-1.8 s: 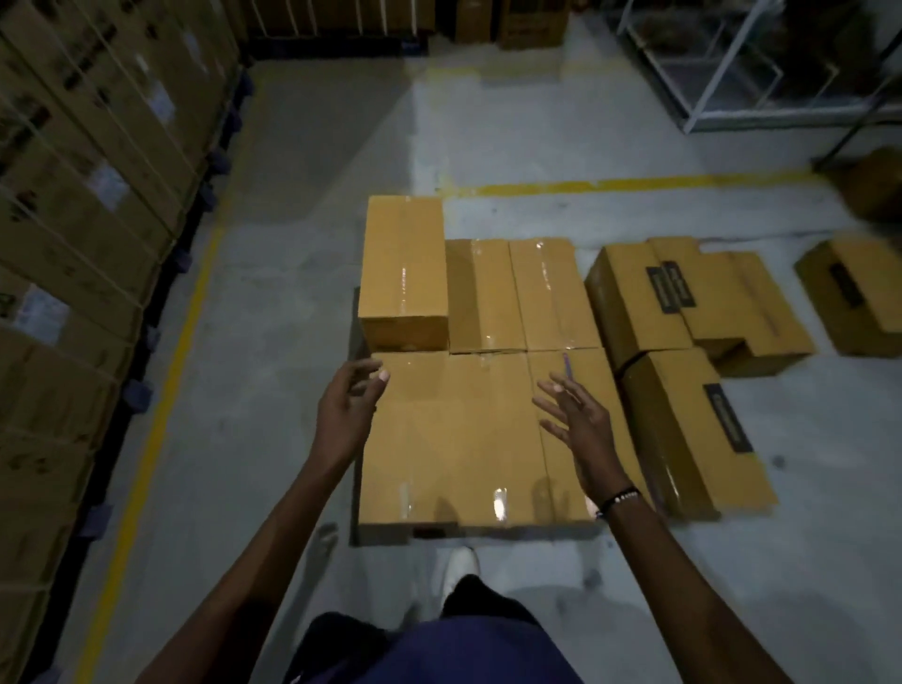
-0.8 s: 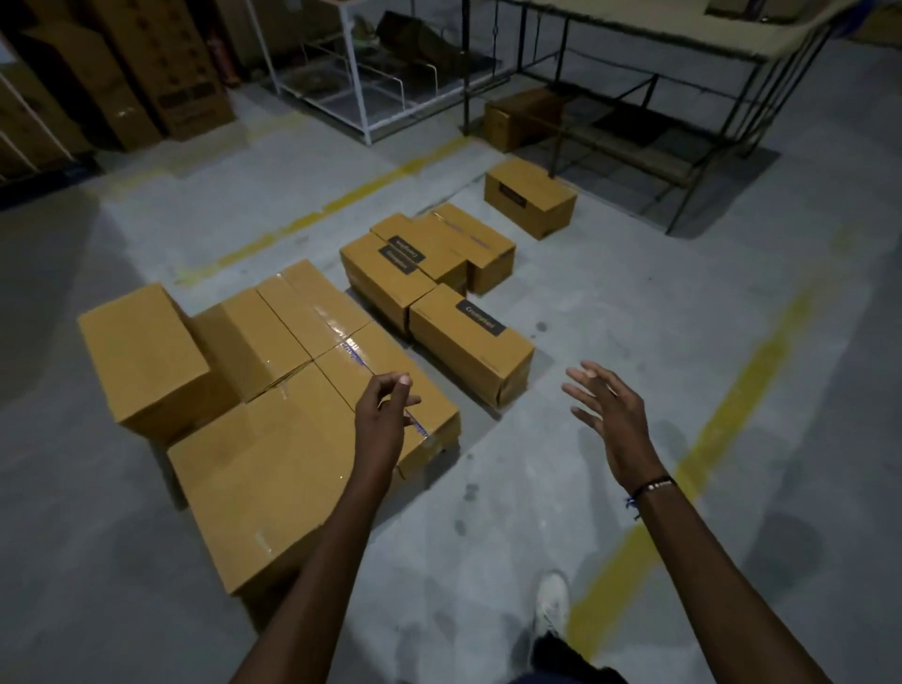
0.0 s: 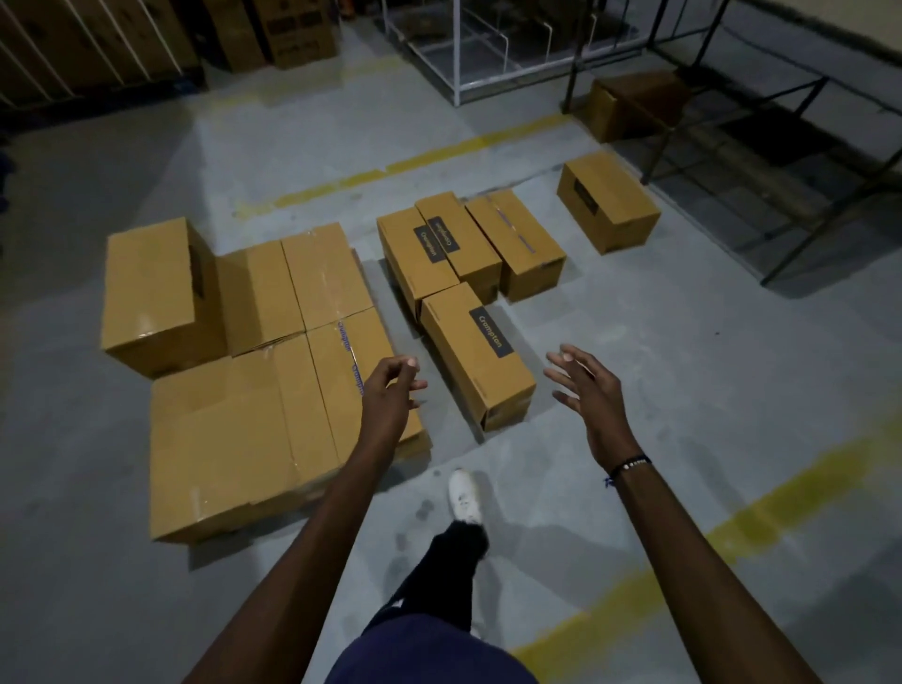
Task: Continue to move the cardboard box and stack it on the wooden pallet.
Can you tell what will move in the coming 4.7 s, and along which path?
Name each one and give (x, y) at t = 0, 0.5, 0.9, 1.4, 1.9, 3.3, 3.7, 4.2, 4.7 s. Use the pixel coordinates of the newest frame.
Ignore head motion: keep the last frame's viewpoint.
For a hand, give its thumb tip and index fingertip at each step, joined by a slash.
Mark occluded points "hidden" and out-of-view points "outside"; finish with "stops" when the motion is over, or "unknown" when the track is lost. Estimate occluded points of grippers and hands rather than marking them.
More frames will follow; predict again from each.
cardboard box with clear tape and black Crompton label: (476, 353) (476, 353) (476, 353) (476, 353) (476, 353) (452, 360) (459, 361) (491, 339) (498, 264)
left hand: (409, 363)/(416, 367) (465, 269)/(469, 275) (493, 245)/(495, 250) (500, 273)/(496, 286) (487, 338)/(475, 338) (464, 349)/(432, 352) (459, 353)/(433, 355) (474, 328)/(454, 329) (480, 261)/(461, 261)
right hand: (566, 360)/(559, 351) (585, 248)/(578, 247) (584, 218)/(577, 219) (551, 246)/(546, 247) (515, 321)/(511, 320) (476, 352)/(484, 346) (482, 352)/(490, 352) (506, 322)/(513, 317) (523, 235)/(525, 228)

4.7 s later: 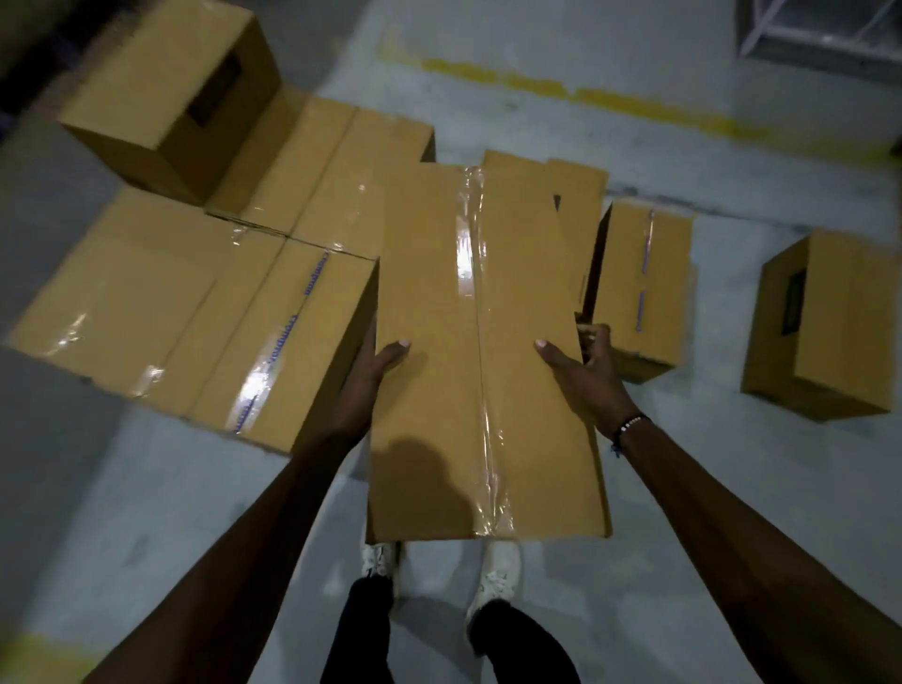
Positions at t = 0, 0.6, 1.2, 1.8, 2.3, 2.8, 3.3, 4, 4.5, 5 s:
cardboard box with clear tape and black Crompton label: (482, 353) (243, 483) outside outside outside outside outside outside (37, 245) (45, 245)
left hand: (408, 347)/(396, 317) outside unknown
right hand: (539, 348)/(567, 330) (303, 408)/(345, 284) outside outside outside outside outside outside/(20, 205) (34, 232)/(93, 229) (54, 237)/(99, 230)

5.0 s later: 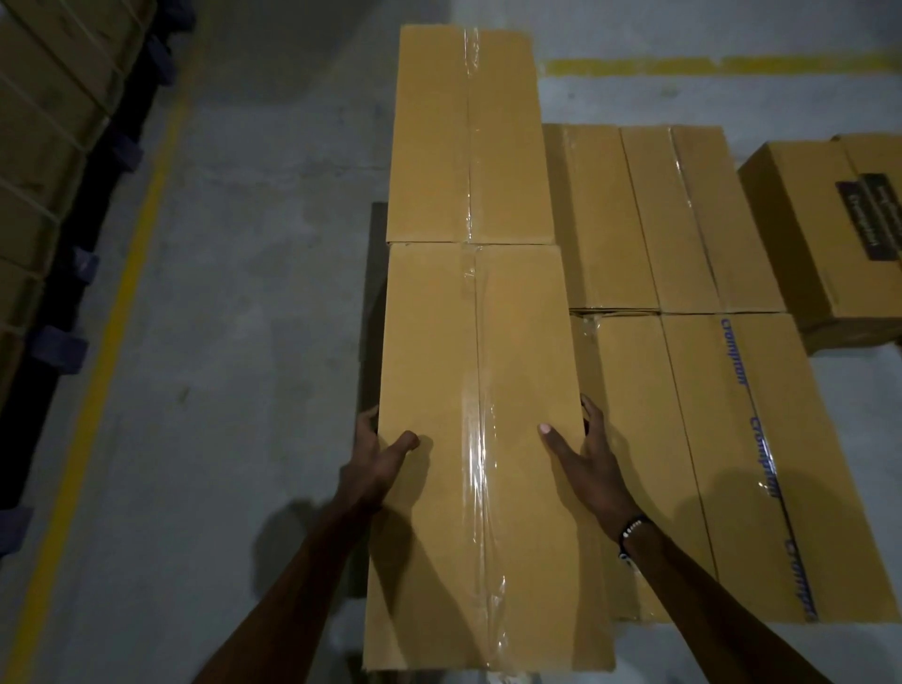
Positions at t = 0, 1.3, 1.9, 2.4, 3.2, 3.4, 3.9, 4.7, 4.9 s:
left hand: (421, 432)/(381, 411) (385, 591)/(372, 562) (381, 608)/(368, 577) (364, 669)/(340, 633) unknown
right hand: (544, 428)/(578, 392) (583, 595)/(598, 546) (578, 611)/(597, 553) outside/(687, 626) unknown

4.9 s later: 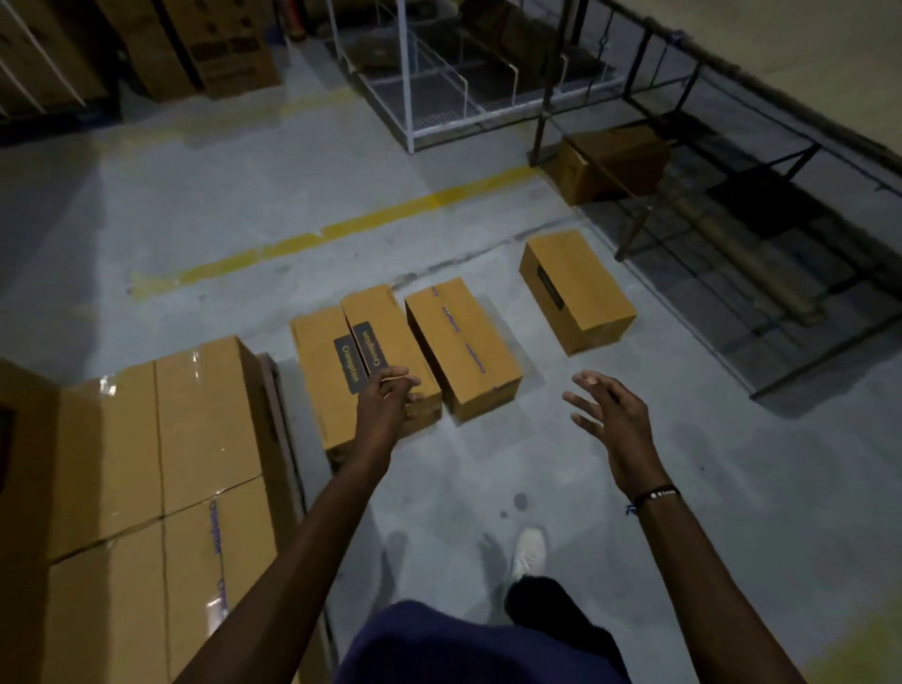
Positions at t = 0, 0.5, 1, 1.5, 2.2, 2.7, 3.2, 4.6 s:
cardboard box with blue-printed Crompton tape: (462, 346) (462, 346) (462, 346) (462, 346) (463, 336) (471, 262) (492, 159) outside
left hand: (405, 376)/(408, 373) (456, 310)/(452, 312) (456, 283)/(453, 286) (443, 314)/(434, 331) (446, 340)/(435, 346) (451, 265)/(434, 272) (470, 156)/(442, 157) outside
right hand: (588, 384)/(578, 379) (571, 264)/(564, 266) (525, 246)/(528, 245) (487, 293)/(496, 290) (481, 327)/(485, 322) (493, 247)/(493, 241) (516, 132)/(508, 123) outside

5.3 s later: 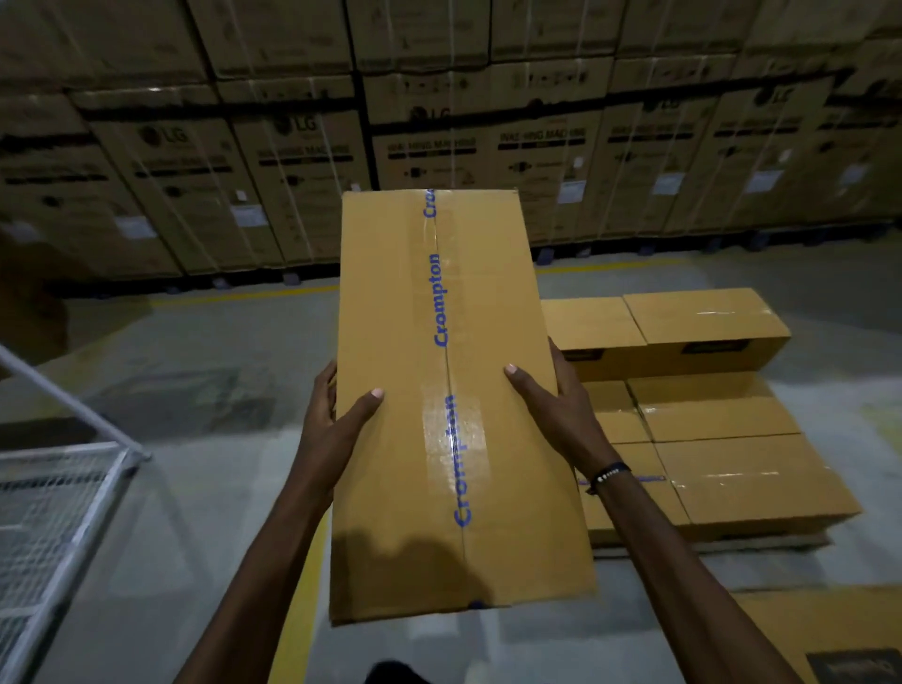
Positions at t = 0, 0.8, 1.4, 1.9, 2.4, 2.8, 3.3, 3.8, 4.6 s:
cardboard box with blue-printed Crompton tape: (448, 395) (477, 240) (581, 250) (637, 278) (658, 308) (655, 346) (651, 372) (651, 375) (653, 366)
left hand: (376, 389)/(349, 358) (446, 218)/(446, 203) (560, 220)/(568, 214) (616, 250)/(627, 242) (642, 287)/(653, 286) (644, 325)/(652, 321) (642, 347)/(649, 346) stops
right hand: (511, 365)/(531, 329) (517, 237)/(557, 236) (609, 255)/(656, 281) (661, 294)/(693, 318) (672, 320)/(697, 349) (672, 357)/(695, 382) (667, 387)/(687, 404) (667, 392)/(689, 407) (620, 396)/(643, 410)

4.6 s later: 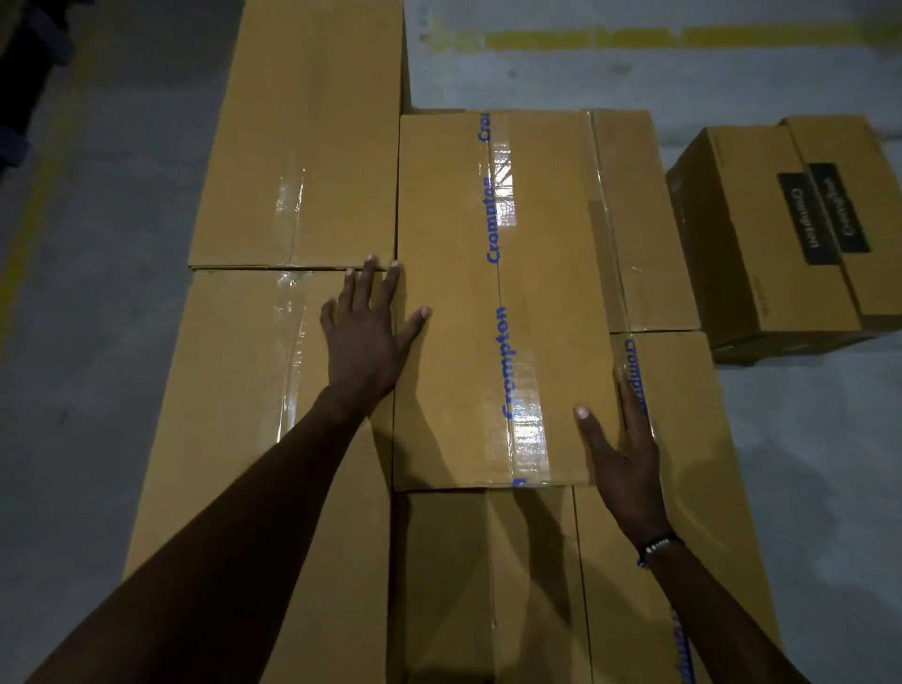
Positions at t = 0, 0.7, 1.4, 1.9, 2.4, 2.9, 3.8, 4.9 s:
cardboard box with blue-printed Crompton tape: (502, 293) (491, 183) (488, 154) stops
left hand: (422, 309)/(391, 266) (431, 325)/(384, 257) (419, 296)/(383, 259) (414, 275)/(384, 260) (412, 289)/(390, 260) (402, 409)/(387, 338) unknown
right hand: (581, 411)/(621, 366) (559, 269)/(596, 238) (555, 256)/(596, 228) (552, 246)/(593, 220) (555, 258)/(593, 234) (787, 347)/(778, 303) unknown

